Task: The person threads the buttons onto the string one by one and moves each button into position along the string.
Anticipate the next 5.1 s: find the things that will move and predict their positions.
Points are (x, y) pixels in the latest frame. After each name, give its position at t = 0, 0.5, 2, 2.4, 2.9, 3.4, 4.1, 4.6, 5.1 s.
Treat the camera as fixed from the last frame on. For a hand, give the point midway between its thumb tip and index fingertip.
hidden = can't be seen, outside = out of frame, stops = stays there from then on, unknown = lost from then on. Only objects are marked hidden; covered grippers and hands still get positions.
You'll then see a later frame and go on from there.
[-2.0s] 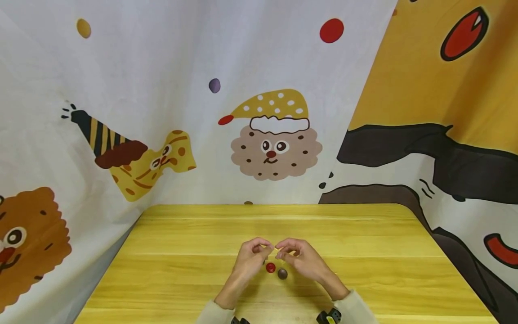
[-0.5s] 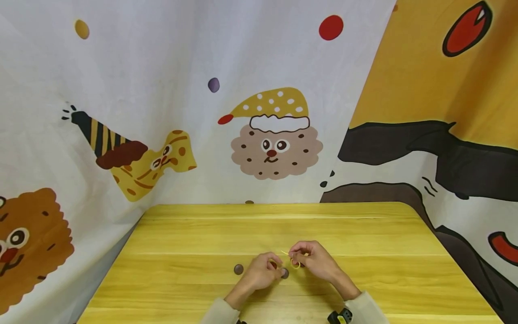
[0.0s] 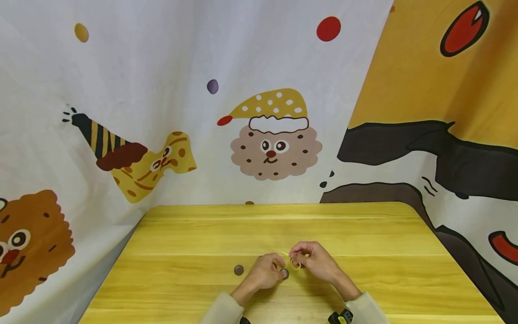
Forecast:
gray-brown button: (284, 274) (284, 275) (281, 268) (277, 262) (273, 256) (273, 252) (274, 248) stops
left hand: (288, 273) (287, 277) (283, 271) (279, 263) (274, 258) (273, 255) (274, 251) stops

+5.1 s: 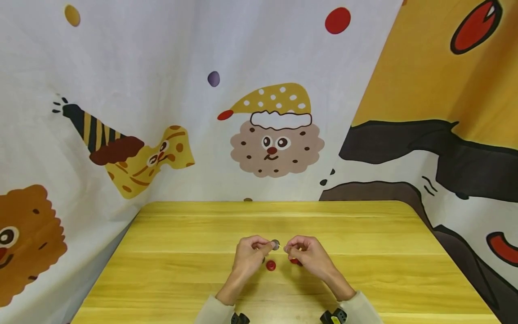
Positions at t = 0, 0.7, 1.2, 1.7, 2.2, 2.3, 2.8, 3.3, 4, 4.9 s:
gray-brown button: (275, 244) (276, 247) (277, 247) (278, 249) (278, 251) stops

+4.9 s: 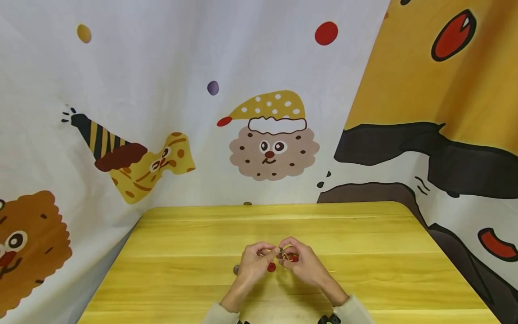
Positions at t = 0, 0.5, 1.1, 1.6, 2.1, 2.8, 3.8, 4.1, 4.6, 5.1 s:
gray-brown button: (280, 253) (279, 256) (281, 254) (285, 255) (287, 256) (290, 258) (292, 261) (295, 262) stops
right hand: (280, 257) (280, 259) (281, 259) (285, 259) (287, 260) (290, 262) (292, 264) (295, 266) stops

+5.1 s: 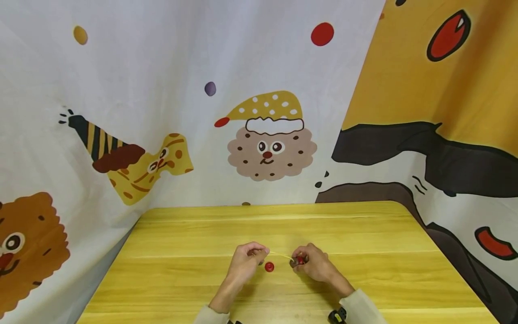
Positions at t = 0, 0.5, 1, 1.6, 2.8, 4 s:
yellow string with threaded buttons: (296, 260) (289, 256) (287, 258) (285, 257) (289, 255) (291, 257)
left hand: (270, 252) (272, 254) (274, 255) (272, 253) (270, 260) (272, 271)
right hand: (294, 267) (286, 255) (276, 255) (277, 258) (281, 257) (282, 257)

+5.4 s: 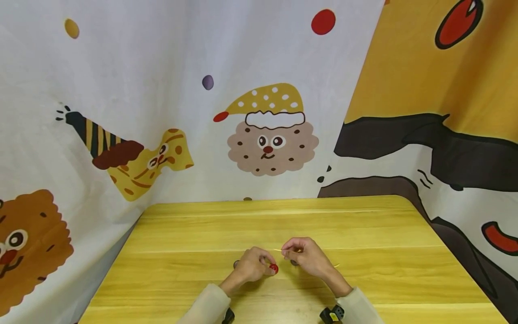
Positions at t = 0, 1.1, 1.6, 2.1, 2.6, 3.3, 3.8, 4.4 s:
red button: (274, 268) (275, 268) (275, 262) (272, 259) (270, 254) stops
left hand: (277, 272) (277, 271) (276, 266) (274, 260) (272, 256) stops

